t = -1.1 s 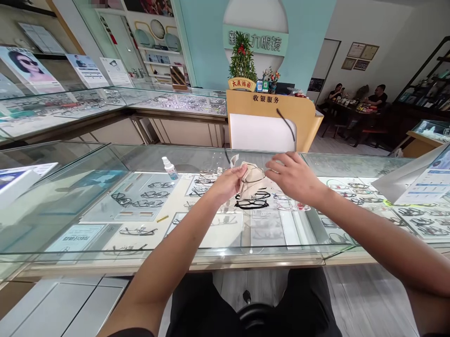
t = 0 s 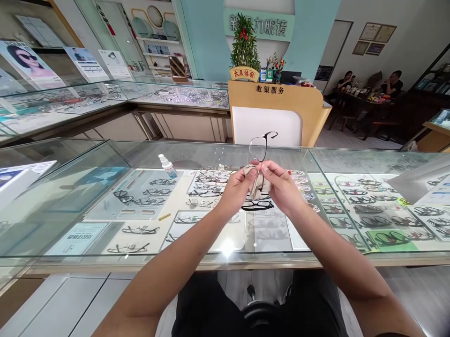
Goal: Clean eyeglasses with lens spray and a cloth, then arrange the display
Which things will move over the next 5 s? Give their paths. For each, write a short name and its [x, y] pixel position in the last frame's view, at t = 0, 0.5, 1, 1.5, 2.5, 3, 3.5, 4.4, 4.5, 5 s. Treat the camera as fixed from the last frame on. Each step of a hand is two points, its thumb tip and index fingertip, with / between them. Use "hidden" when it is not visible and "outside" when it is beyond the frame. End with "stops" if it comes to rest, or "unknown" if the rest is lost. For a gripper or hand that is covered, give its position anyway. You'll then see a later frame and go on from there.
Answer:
thin dark half-rim eyeglasses: [259, 161] [262, 162] [262, 163] [265, 161] [263, 164] [296, 147] [291, 151] [304, 148] [306, 146] [297, 153]
cream cleaning cloth: [255, 179] [258, 177] [259, 182] [259, 178] [256, 185] [250, 168] [247, 161] [274, 176] [272, 175] [187, 192]
left hand: [258, 169]/[259, 179] [264, 177]/[262, 166] [255, 166]/[260, 170] [267, 180]/[265, 167] [261, 168]/[260, 173] [249, 162]/[248, 160] [237, 154]/[246, 150] [264, 173]/[262, 179] [258, 168]/[254, 183] unknown
right hand: [261, 166]/[259, 170] [264, 164]/[260, 168] [263, 164]/[258, 168] [267, 162]/[265, 164] [262, 166]/[263, 172] [295, 147]/[295, 154] [296, 151]/[293, 157] [307, 147]/[304, 156] [310, 146]/[308, 153] [303, 156]/[300, 161]

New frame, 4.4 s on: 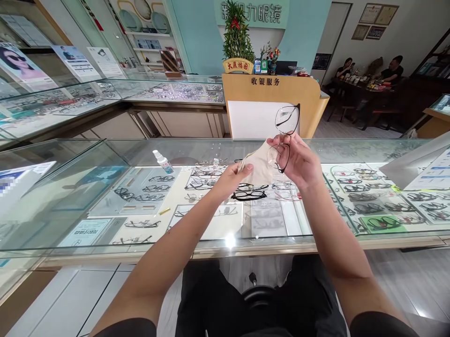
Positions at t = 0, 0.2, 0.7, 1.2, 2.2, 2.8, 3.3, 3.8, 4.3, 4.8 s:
thin dark half-rim eyeglasses: [287, 136] [290, 134] [282, 142] [277, 150] [280, 153] [254, 131] [254, 138] stops
cream cleaning cloth: [260, 165] [258, 164] [184, 185] [133, 199] [127, 197] stops
left hand: [253, 163]/[254, 170] [246, 159]/[245, 174] unknown
right hand: [288, 134]/[288, 144] [293, 133]/[293, 141] [287, 144]/[285, 150] [279, 153]/[281, 159] [290, 155]/[291, 163] [273, 147]/[287, 124] [267, 147]/[279, 133] [268, 147]/[277, 136] stops

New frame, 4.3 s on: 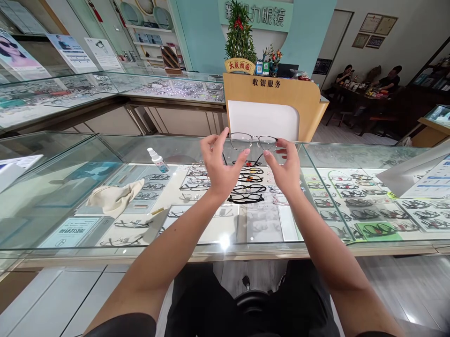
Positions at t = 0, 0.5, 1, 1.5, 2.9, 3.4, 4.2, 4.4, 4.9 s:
thin dark half-rim eyeglasses: [255, 142] [255, 142] [255, 142] [254, 141] [250, 146] [251, 144] [253, 147] [251, 149] [255, 155]
left hand: [248, 151]/[228, 130] [248, 150]/[229, 132] [247, 150]/[231, 137] [249, 151]/[228, 134] [248, 153]/[223, 138] [248, 152]/[227, 134] [248, 154]/[234, 140] [251, 156]/[237, 135] [259, 165]/[252, 139]
right hand: [265, 152]/[276, 142] [266, 152]/[279, 141] [266, 151]/[282, 140] [266, 152]/[279, 138] [264, 154]/[275, 139] [279, 144]/[278, 144] [276, 145]/[275, 147] [272, 148]/[269, 146] [265, 160]/[264, 162]

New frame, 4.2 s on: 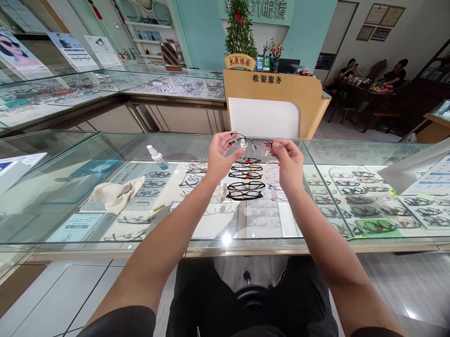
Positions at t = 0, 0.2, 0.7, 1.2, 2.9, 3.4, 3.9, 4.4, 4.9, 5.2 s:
thin dark half-rim eyeglasses: [252, 144] [250, 146] [254, 151] [246, 155] hidden [200, 197] stops
white drawer with wooden edge: hidden hidden hidden hidden [253, 277] [253, 277] [254, 256] [255, 254] [257, 282] [257, 282]
left hand: [246, 150]/[232, 136] [249, 153]/[235, 131] [256, 162]/[249, 135] [240, 164]/[237, 160] unknown
right hand: [274, 141]/[273, 143] [269, 144]/[267, 142] [262, 156]/[262, 158] [251, 163]/[253, 163] [338, 280]/[334, 271] [370, 267]/[362, 258] [333, 223]/[331, 218] [325, 222]/[325, 213] [300, 198]/[298, 196] [293, 195]/[293, 197]

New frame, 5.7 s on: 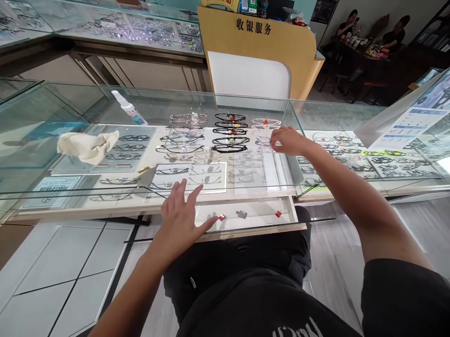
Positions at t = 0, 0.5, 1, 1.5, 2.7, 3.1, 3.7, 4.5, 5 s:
clear pale eyeglasses with red tag: [268, 144] [269, 205] [277, 199] [278, 180] stops
translucent pink eyeglasses: [263, 133] [263, 133] [263, 133] [263, 133] [263, 133] [263, 133] [267, 131] [256, 204] [263, 199]
left hand: [215, 214]/[202, 187] [207, 206]/[190, 186] [208, 210]/[195, 190] [209, 212]/[196, 190] [208, 208]/[195, 191] [206, 208]/[195, 193] [204, 208]/[198, 197] [204, 212]/[198, 202] [203, 213]/[198, 203]
right hand: [274, 147]/[274, 150] [281, 201]/[280, 206] [283, 198]/[282, 202] [283, 183]/[281, 185] [268, 215]/[268, 212] [267, 130]/[267, 128] [273, 133]/[274, 133] [273, 199]/[272, 203] [266, 194]/[265, 196]

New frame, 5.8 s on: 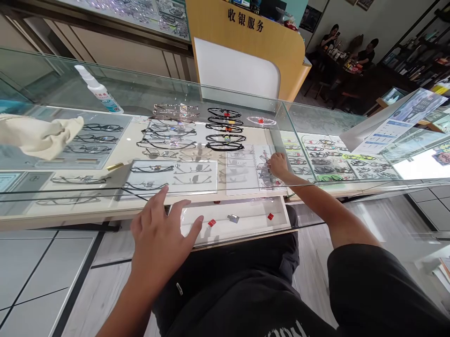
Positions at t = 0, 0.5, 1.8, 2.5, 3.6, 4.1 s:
right hand: [269, 166]/[269, 163] [268, 165]/[269, 162] [268, 162]/[270, 162] [264, 163]/[266, 161] [262, 170]/[257, 165] [265, 124]/[259, 123]

